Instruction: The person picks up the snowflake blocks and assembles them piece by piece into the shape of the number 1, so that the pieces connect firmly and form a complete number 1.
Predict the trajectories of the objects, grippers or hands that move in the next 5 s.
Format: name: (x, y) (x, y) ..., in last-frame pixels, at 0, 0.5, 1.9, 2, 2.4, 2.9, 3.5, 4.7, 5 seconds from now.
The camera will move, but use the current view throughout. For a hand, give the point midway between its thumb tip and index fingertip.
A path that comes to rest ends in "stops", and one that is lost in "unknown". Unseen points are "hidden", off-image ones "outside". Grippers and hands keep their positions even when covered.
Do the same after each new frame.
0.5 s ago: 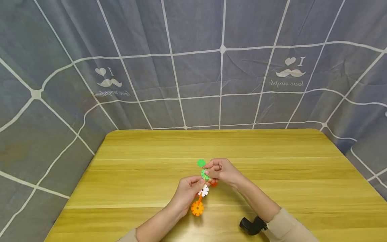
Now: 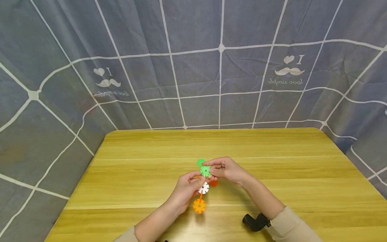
chain of joined snowflake blocks: (203, 190) (203, 191) (196, 192) stops
green snowflake block: (206, 171) (206, 172) (199, 174) (199, 174) (198, 174) (198, 174) (198, 174) (200, 173) (201, 173)
dark orange snowflake block: (213, 182) (213, 182) (213, 182) (213, 182) (213, 181) (214, 180) (213, 177) (205, 163) (205, 163)
left hand: (205, 176) (205, 176) (198, 175) (198, 176) (197, 176) (197, 176) (197, 176) (199, 175) (200, 175)
right hand: (204, 169) (205, 170) (210, 174) (211, 176) (210, 181) (211, 182) (209, 177) (202, 162) (202, 162)

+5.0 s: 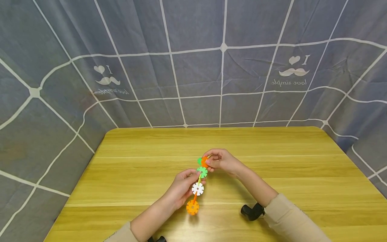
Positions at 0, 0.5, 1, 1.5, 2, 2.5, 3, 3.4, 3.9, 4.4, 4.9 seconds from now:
chain of joined snowflake blocks: (197, 192) (196, 194) (196, 196) (194, 195) (195, 195) (196, 195) (198, 195) (197, 196) (197, 198) (189, 196) (185, 194)
green snowflake block: (202, 172) (201, 174) (201, 176) (200, 175) (201, 175) (202, 175) (203, 176) (202, 177) (201, 179) (193, 178) (188, 175)
dark orange snowflake block: (206, 162) (203, 164) (203, 166) (201, 165) (200, 166) (201, 166) (202, 167) (201, 167) (200, 167) (193, 167) (187, 166)
left hand: (201, 174) (199, 176) (200, 178) (198, 176) (199, 176) (200, 176) (201, 174) (200, 169) (201, 169) (193, 168) (187, 167)
right hand: (202, 161) (200, 164) (199, 167) (198, 167) (197, 167) (198, 166) (199, 166) (197, 167) (196, 167) (200, 166) (200, 172)

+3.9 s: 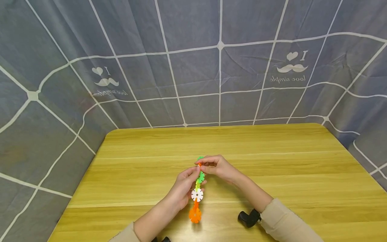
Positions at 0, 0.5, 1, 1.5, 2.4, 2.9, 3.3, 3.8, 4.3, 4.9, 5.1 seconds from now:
chain of joined snowflake blocks: (197, 197) (189, 195) (185, 193) (186, 193) (185, 194) (187, 196) (188, 198) (192, 199) stops
green snowflake block: (201, 177) (193, 176) (188, 174) (188, 174) (188, 176) (189, 177) (190, 179) (195, 180) (199, 180) stops
dark orange snowflake block: (200, 166) (192, 166) (187, 165) (187, 165) (186, 166) (188, 167) (190, 169) (195, 170) (198, 170) (202, 173) (202, 172)
orange snowflake block: hidden (200, 178) (200, 178) (199, 178) (201, 178) (202, 172) (202, 168) (201, 163) stops
left hand: (200, 168) (192, 167) (186, 166) (186, 166) (186, 167) (188, 169) (190, 170) (194, 170) (198, 170) (201, 172) (201, 172)
right hand: (195, 166) (200, 165) (200, 170) (197, 178) (199, 178) (200, 171) (200, 166) (198, 161) (198, 159) (199, 163) (200, 163)

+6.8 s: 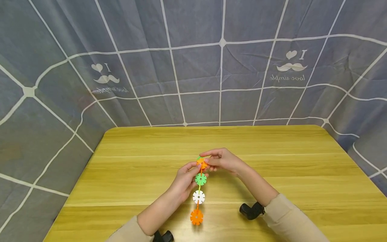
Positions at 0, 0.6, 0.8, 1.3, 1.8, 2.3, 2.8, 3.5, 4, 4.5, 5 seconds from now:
blue snowflake block: hidden (219, 159) (219, 159) (219, 159) (218, 158) (219, 158) (219, 159) (215, 155) (211, 156) stops
right hand: (201, 159) (217, 153) (219, 154) (219, 156) (216, 158) (217, 160) (217, 159) (213, 155) (208, 156) (207, 156) (205, 157)

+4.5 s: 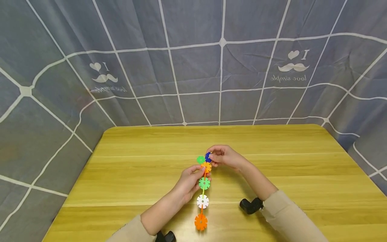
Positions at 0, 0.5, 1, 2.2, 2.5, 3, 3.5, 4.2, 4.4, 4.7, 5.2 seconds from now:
orange snowflake block: (207, 167) (206, 169) (205, 171) (206, 169) (205, 169) (206, 170) (206, 172) (201, 168) stops
blue snowflake block: (209, 157) (208, 159) (206, 163) (206, 160) (205, 160) (205, 161) (205, 162) (199, 157) stops
left hand: (205, 169) (205, 171) (203, 173) (203, 171) (203, 170) (205, 168) (205, 165) (200, 160) stops
right hand: (206, 157) (204, 158) (203, 162) (202, 160) (201, 160) (202, 161) (201, 162) (205, 154) (204, 155) (200, 157) (199, 161)

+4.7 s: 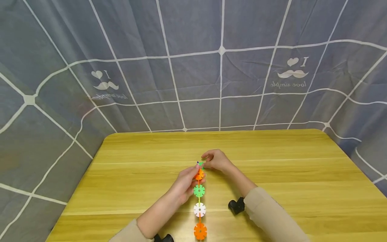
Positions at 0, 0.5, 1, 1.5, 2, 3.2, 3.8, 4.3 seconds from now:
blue snowflake block: (198, 163) (198, 164) (198, 165) (198, 166) (200, 167) (204, 170) (203, 167) (201, 165)

